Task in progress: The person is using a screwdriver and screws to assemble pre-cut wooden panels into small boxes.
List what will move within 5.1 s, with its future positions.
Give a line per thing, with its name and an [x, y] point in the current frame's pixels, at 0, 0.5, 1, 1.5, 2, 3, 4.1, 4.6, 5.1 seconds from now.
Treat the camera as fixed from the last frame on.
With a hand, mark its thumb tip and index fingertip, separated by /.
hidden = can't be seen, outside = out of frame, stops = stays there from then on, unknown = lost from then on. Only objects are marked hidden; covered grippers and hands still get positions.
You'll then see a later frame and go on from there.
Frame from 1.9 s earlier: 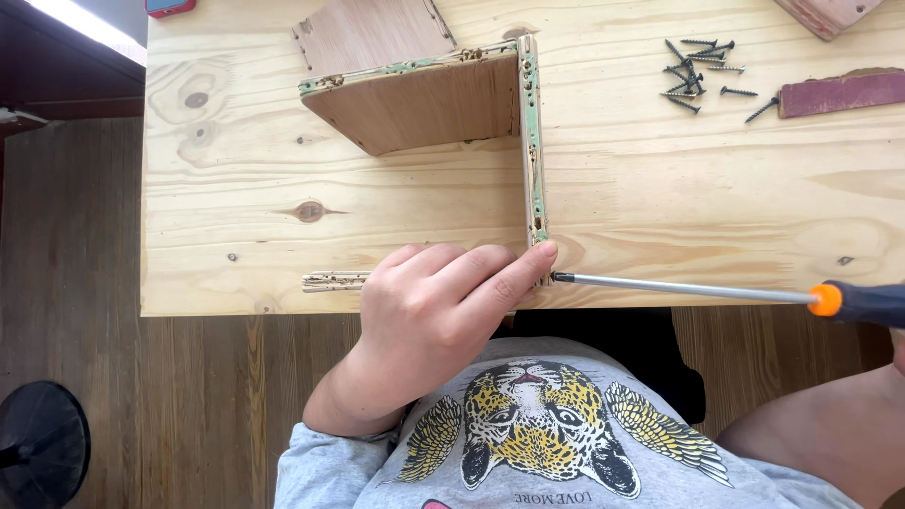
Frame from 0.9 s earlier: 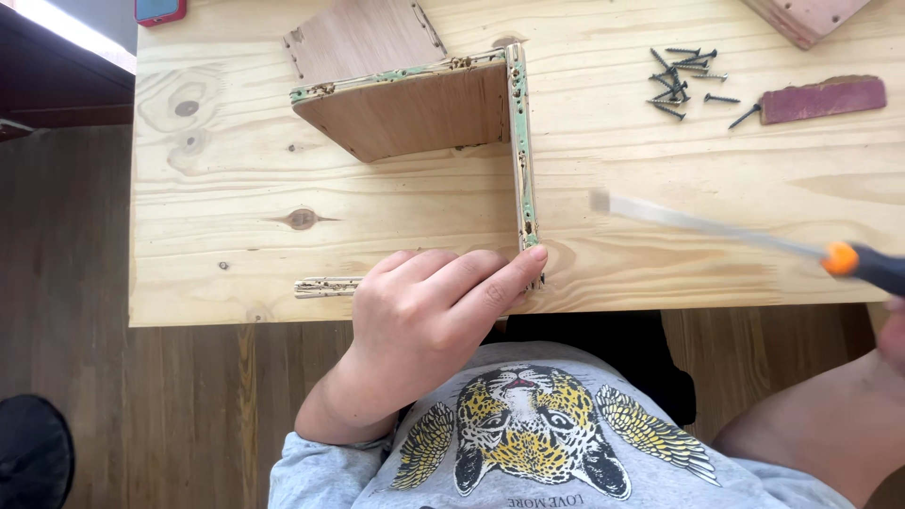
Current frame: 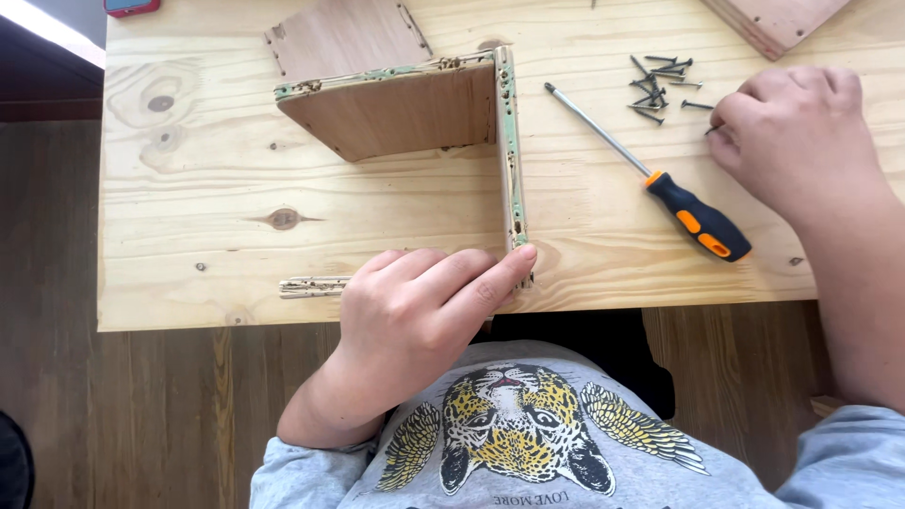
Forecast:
screwdriver with black and orange handle: [655, 180] [655, 180] [655, 180] [655, 180] [655, 180] [706, 296] [705, 302] hidden hidden
black screw: [711, 130] [722, 136] [550, 279] [546, 277] [541, 276] [529, 279] [528, 278] hidden hidden
right hand: [730, 125]/[730, 125] [744, 134]/[744, 135] [562, 286]/[556, 278] [534, 284]/[533, 281] [637, 249]/[695, 200] [817, 305]/[818, 289] [817, 326]/[794, 298] unknown

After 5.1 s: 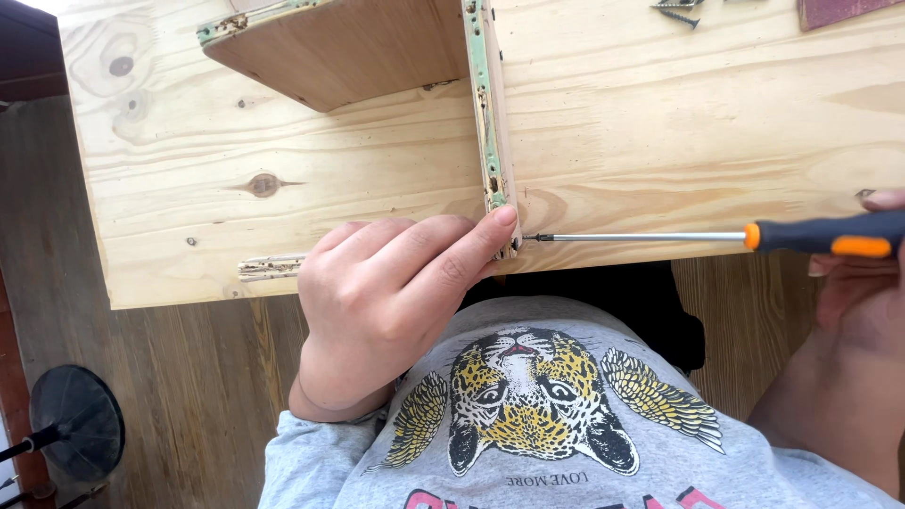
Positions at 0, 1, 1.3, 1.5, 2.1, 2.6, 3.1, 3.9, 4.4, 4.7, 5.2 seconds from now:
screwdriver with black and orange handle: hidden [744, 228] [743, 226] [742, 220] [744, 221] [741, 224] [738, 219] [737, 226] [731, 211] stops

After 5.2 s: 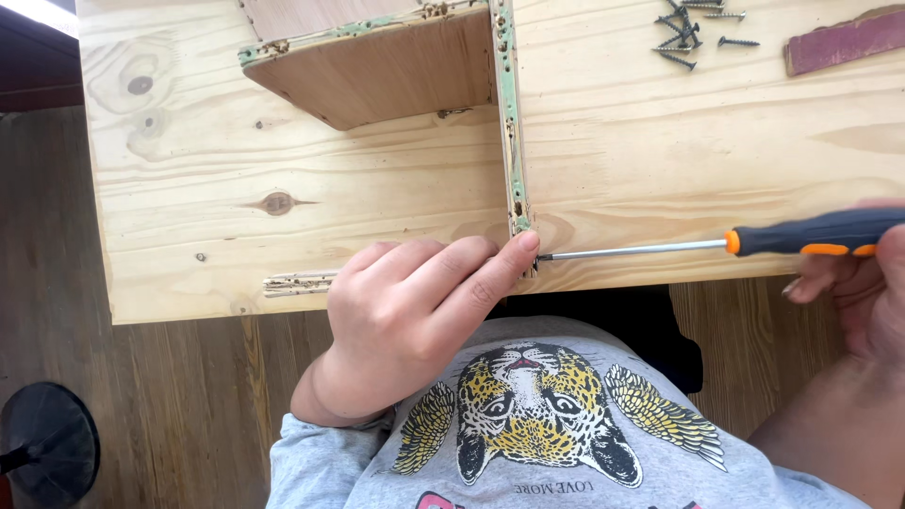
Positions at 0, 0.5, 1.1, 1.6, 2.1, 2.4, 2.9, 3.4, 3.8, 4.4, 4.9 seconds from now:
screwdriver with black and orange handle: [733, 242] [728, 243] [732, 248] [735, 247] [737, 246] [735, 240] [740, 246] [753, 253] [745, 265] stops
black screw: [540, 257] [543, 258] [551, 261] [551, 265] [558, 264] [557, 262] [568, 262] [568, 247] [559, 258] stops
left hand: [514, 254]/[531, 240] [511, 257]/[529, 238] [522, 253]/[530, 233] [519, 247]/[527, 221] [520, 254]/[534, 233] [526, 248]/[532, 231] [526, 247]/[534, 227] [530, 251]/[539, 231] stops
right hand: [890, 232]/[835, 225] [879, 235]/[860, 205] [890, 252]/[875, 213] outside/[893, 210] [904, 224]/[875, 194] outside/[879, 200] outside/[886, 206] outside/[884, 228] outside/[884, 252] outside/[870, 261] [904, 250]/[870, 261]

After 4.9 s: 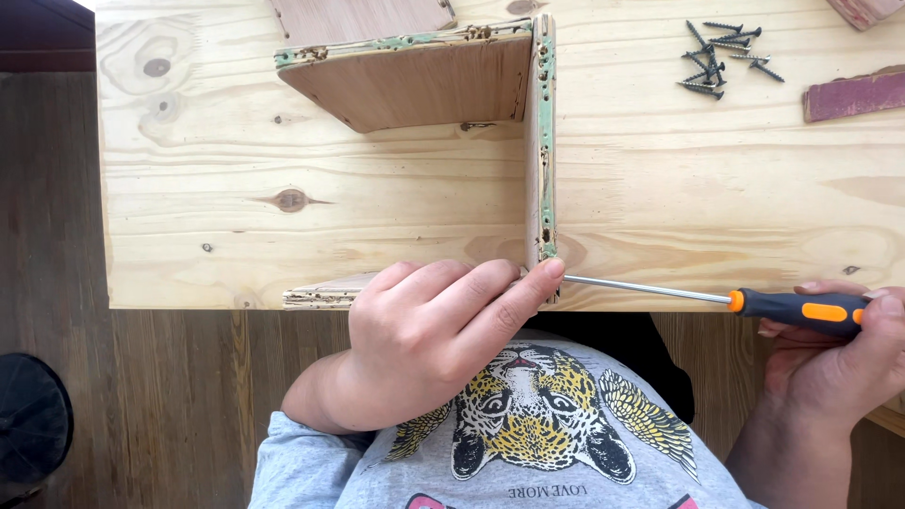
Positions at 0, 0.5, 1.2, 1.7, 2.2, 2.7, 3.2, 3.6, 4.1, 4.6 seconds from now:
screwdriver with black and orange handle: [737, 300] [736, 280] [735, 282] [735, 280] [733, 284] [735, 279] [732, 281] [735, 282] [764, 235] [723, 195]
left hand: [547, 280]/[557, 263] [545, 281]/[557, 264] [542, 282]/[561, 267] [543, 283]/[559, 268] [543, 281]/[558, 267] [547, 281]/[562, 265] [551, 280]/[560, 264] [551, 279]/[562, 262] [541, 282]/[555, 270] [527, 282]/[557, 268]
right hand: [885, 302]/[852, 307] [886, 285]/[854, 263] [881, 279]/[855, 257] outside/[856, 259] [894, 276]/[835, 272] outside/[845, 260] [888, 282]/[844, 260] outside/[838, 276] [880, 308]/[886, 273] [774, 194]/[800, 163]

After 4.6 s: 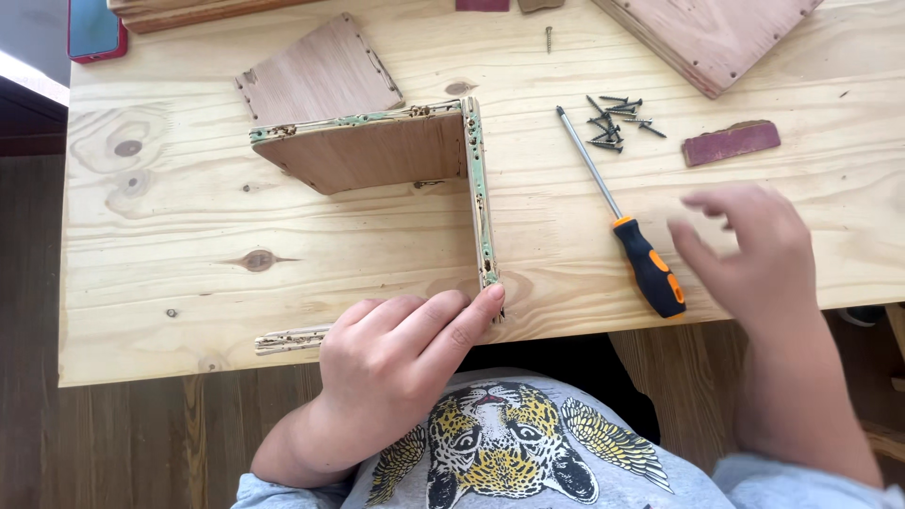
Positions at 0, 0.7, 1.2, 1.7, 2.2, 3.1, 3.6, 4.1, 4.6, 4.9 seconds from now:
screwdriver with black and orange handle: [622, 223] [622, 223] [622, 223] [622, 223] [622, 223] [693, 296] [691, 315] [693, 318] [708, 332] [696, 321]
black screw: hidden [618, 161] [540, 302] [513, 307] [510, 314] [514, 312] [511, 313] stops
right hand: [672, 225]/[685, 199] [644, 168]/[644, 166] [556, 315]/[552, 309] [528, 319]/[522, 316] [517, 327]/[511, 313] [794, 308]/[785, 291] [812, 326]/[760, 306] [810, 325]/[761, 301] [827, 362]/[803, 362] [809, 320]/[765, 304]

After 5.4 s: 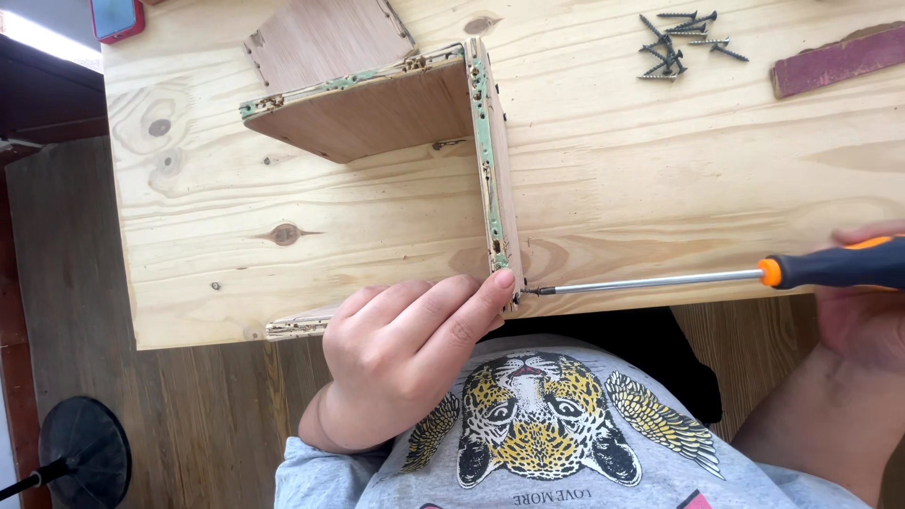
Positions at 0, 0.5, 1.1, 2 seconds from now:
right hand: outside/[877, 230] outside/[888, 221] outside/[904, 203] outside/[858, 241]

